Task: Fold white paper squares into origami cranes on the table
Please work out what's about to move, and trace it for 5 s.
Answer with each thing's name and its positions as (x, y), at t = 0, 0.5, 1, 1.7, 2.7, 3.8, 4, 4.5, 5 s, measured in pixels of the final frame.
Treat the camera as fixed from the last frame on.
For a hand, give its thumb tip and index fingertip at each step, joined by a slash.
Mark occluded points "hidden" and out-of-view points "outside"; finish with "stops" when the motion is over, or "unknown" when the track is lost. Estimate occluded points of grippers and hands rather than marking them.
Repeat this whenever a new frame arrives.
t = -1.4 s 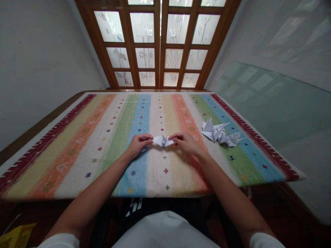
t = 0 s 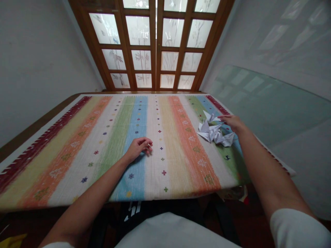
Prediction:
white paper crane: (211, 118) (205, 122) stops
white paper crane: (217, 137) (217, 137) (217, 137) (224, 145) (220, 147) stops
left hand: (152, 141)/(151, 145) (152, 142)/(151, 147) (154, 151)/(153, 156) (155, 174)/(157, 160) (155, 172)/(157, 159) (158, 162)/(159, 142) stops
right hand: (219, 119)/(217, 119) (222, 122)/(220, 123) (232, 124)/(230, 124) (228, 150)/(223, 148) (220, 139)/(223, 132) unknown

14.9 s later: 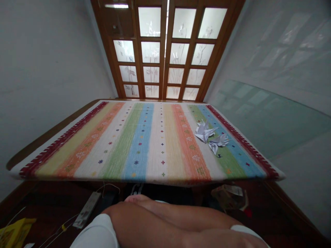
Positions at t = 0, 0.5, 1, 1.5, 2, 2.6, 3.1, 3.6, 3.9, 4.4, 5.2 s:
white paper crane: (214, 147) (214, 147) (213, 146) (194, 146) (178, 142) (182, 150) (195, 154) (209, 156) (212, 156) (197, 149) (191, 143)

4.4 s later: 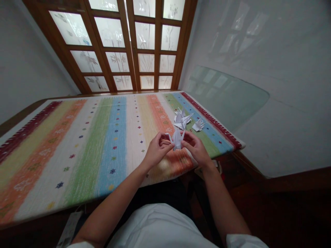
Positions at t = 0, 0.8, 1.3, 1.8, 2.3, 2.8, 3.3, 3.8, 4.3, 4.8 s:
white paper crane: (177, 141) (170, 136) (156, 131) (152, 131) (141, 130) (141, 134) stops
left hand: (177, 145)/(168, 138) (168, 142)/(166, 135) (155, 136)/(153, 131) (151, 135)/(150, 130) (140, 134)/(138, 129) (140, 133)/(139, 133) (138, 132)/(137, 132) (141, 131)/(141, 133) (139, 132)/(136, 132) (141, 132)/(138, 132)
right hand: (180, 141)/(179, 134) (172, 138)/(171, 132) (159, 133)/(157, 128) (154, 133)/(153, 128) (143, 129)/(144, 130) (144, 133)/(144, 134) (144, 133)/(146, 132) (144, 132)/(143, 131) (144, 131)/(145, 132) (144, 134)/(145, 133)

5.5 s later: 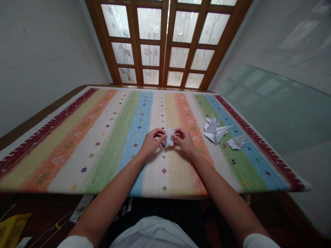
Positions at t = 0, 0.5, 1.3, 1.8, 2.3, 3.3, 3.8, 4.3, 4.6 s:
white paper crane: (169, 138) (190, 141) (179, 129) (170, 133) (163, 139) (169, 131) (165, 133) (160, 132) (162, 136)
left hand: (167, 135)/(165, 135) (177, 158)/(178, 138) (173, 173)/(174, 152) (161, 136)/(164, 133) (163, 138)/(161, 134) (162, 139)/(161, 136) (164, 138)/(158, 147) (160, 133)/(159, 140) (162, 134)/(159, 141)
right hand: (170, 135)/(174, 135) (189, 137)/(191, 139) (182, 124)/(181, 120) (172, 129)/(174, 128) (167, 134)/(168, 136) (170, 131)/(172, 130) (164, 141)/(168, 134) (159, 152)/(158, 144) (164, 137)/(168, 132)

